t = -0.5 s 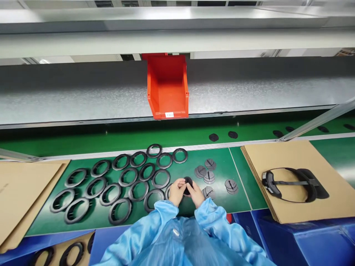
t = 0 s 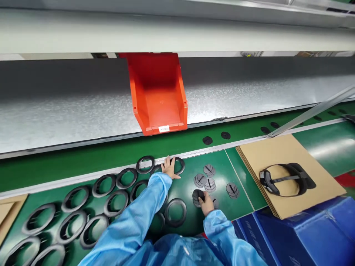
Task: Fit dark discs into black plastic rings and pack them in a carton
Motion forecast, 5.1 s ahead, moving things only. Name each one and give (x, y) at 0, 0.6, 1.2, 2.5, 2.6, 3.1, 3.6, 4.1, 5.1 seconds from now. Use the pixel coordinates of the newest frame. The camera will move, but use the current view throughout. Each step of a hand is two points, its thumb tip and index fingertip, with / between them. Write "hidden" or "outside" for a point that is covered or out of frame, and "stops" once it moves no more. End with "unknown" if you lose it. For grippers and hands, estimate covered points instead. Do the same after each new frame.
dark grooved disc: (198, 197) (197, 195) (199, 197) (198, 229) (198, 232) (192, 232) (188, 212) (199, 210) (194, 216)
black plastic ring: (176, 166) (170, 184) outside outside outside outside (179, 251) (171, 243) (169, 254)
left hand: (179, 176)/(174, 157) (173, 197)/(169, 175) outside/(167, 232) outside/(183, 243) outside/(183, 250) outside/(185, 239) (170, 246)/(173, 237) (157, 241)/(162, 234) (142, 256)/(153, 243)

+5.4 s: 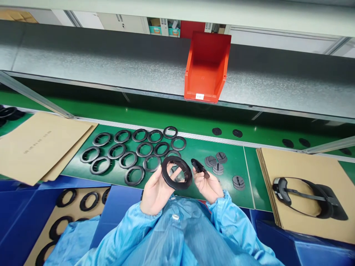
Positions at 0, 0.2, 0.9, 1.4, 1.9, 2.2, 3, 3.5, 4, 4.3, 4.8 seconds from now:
dark grooved disc: (200, 168) (194, 164) (193, 163) (193, 164) (196, 164) (197, 163) (193, 168) (188, 171) (188, 171) (193, 169) (201, 163)
left hand: (161, 167)/(169, 159) (160, 168)/(168, 160) (160, 169)/(168, 162) (159, 172)/(167, 164) (160, 174)/(167, 160) (162, 177)/(172, 158) (165, 175)/(175, 161) (163, 173)/(175, 160) (163, 171)/(172, 155) (162, 172)/(170, 153) (169, 175)/(173, 155)
right hand: (200, 168)/(196, 165) (201, 165)/(192, 163) (202, 166)/(195, 165) (203, 167)/(195, 165) (205, 165)/(196, 166) (208, 165)/(198, 163) (197, 181)/(198, 164) (188, 186)/(192, 169) (188, 183)/(199, 163) (194, 177)/(203, 161) (204, 168)/(204, 158)

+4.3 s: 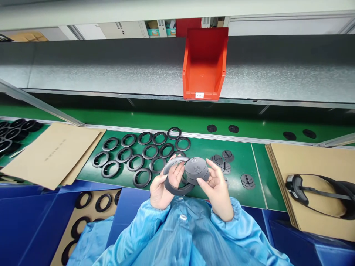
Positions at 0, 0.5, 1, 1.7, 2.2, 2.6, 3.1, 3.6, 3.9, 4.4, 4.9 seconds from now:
dark grooved disc: (197, 171) (205, 164) (204, 163) (202, 170) (203, 169) (200, 169) (198, 170) (193, 172) (189, 172) (189, 171) (190, 177)
black plastic ring: (179, 176) (185, 174) (189, 180) (185, 173) (184, 173) (182, 175) (179, 172) (176, 171) (176, 173) (176, 174) (175, 177)
left hand: (166, 174)/(173, 155) (173, 177)/(175, 157) (188, 205)/(188, 163) (192, 196)/(180, 157) (183, 188)/(175, 156) (184, 194)/(174, 157) (180, 191)/(172, 153) (179, 185)/(172, 152) (179, 185)/(171, 154) (177, 185)/(173, 155) (172, 186)/(172, 157)
right hand: (198, 179)/(206, 162) (207, 169)/(207, 158) (205, 168)/(204, 158) (205, 170)/(203, 167) (205, 171)/(201, 166) (202, 172)/(199, 168) (200, 173)/(197, 168) (199, 173)/(197, 174) (196, 174)/(197, 181) (196, 174)/(195, 173) (202, 182)/(197, 177)

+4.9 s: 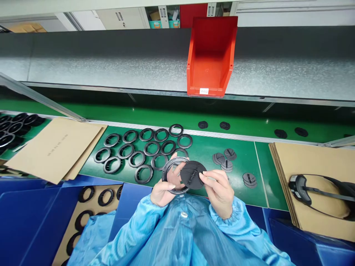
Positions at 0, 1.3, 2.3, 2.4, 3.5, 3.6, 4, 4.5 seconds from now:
dark grooved disc: (193, 175) (190, 180) (190, 177) (189, 180) (187, 175) (187, 175) (189, 183) (213, 166)
black plastic ring: (177, 175) (178, 176) (179, 178) (181, 179) (186, 180) (186, 180) (184, 178) (188, 178)
left hand: (175, 184)/(175, 154) (177, 188)/(173, 156) (176, 181)/(175, 157) (172, 174)/(176, 157) (181, 171)/(181, 159) (181, 171)/(181, 159) (172, 171)/(180, 157) (176, 169)/(185, 157)
right hand: (206, 181)/(201, 176) (203, 183)/(197, 180) (197, 179)/(196, 173) (197, 178)/(194, 173) (191, 174)/(191, 165) (191, 174)/(192, 167) (198, 182)/(198, 181) (216, 163)/(213, 164)

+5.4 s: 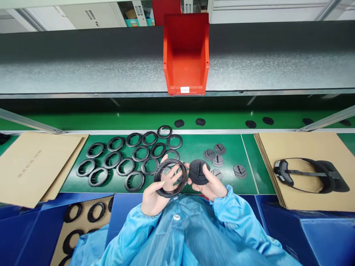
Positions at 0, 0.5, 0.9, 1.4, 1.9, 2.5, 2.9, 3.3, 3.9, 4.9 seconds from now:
dark grooved disc: (199, 172) (192, 175) (190, 175) (187, 174) (184, 173) (191, 171) (192, 171) (193, 171) (168, 182) (166, 181)
black plastic ring: (171, 178) (167, 180) (170, 180) (170, 180) (169, 180) (167, 179) (165, 183) (166, 180) stops
left hand: (164, 180)/(164, 159) (160, 182)/(161, 159) (161, 176)/(164, 160) (157, 175)/(164, 160) (147, 171)/(164, 158) (139, 172)/(160, 157) (134, 177)/(158, 159) (140, 177)/(159, 157) (149, 173)/(164, 159) (147, 173)/(162, 160)
right hand: (204, 165)/(188, 167) (191, 173)/(194, 164) (191, 176)/(192, 170) (189, 175)/(187, 171) (187, 175)/(184, 173) (193, 171)/(192, 169) (194, 173)/(193, 170) (195, 173)/(194, 169) (170, 180)/(169, 182) (168, 181)/(167, 181)

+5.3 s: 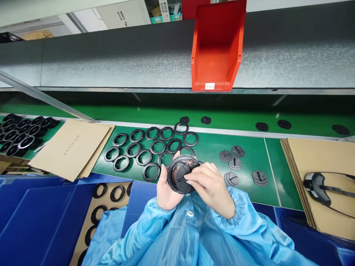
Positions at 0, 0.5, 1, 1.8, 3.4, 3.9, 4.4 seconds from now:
dark grooved disc: (184, 178) (193, 181) (192, 184) (189, 185) (187, 176) (181, 178) (183, 179)
black plastic ring: (184, 174) (183, 174) (189, 180) (189, 184) (187, 176) hidden hidden
left hand: (164, 164)/(177, 153) (162, 164)/(179, 153) (171, 163)/(191, 158) (172, 164)/(192, 160) (171, 205)/(192, 179) unknown
right hand: (190, 180)/(185, 179) (199, 185)/(191, 184) (198, 188)/(191, 189) (192, 186)/(188, 190) (191, 176)/(188, 175) (186, 176)/(186, 173) (186, 182)/(182, 180)

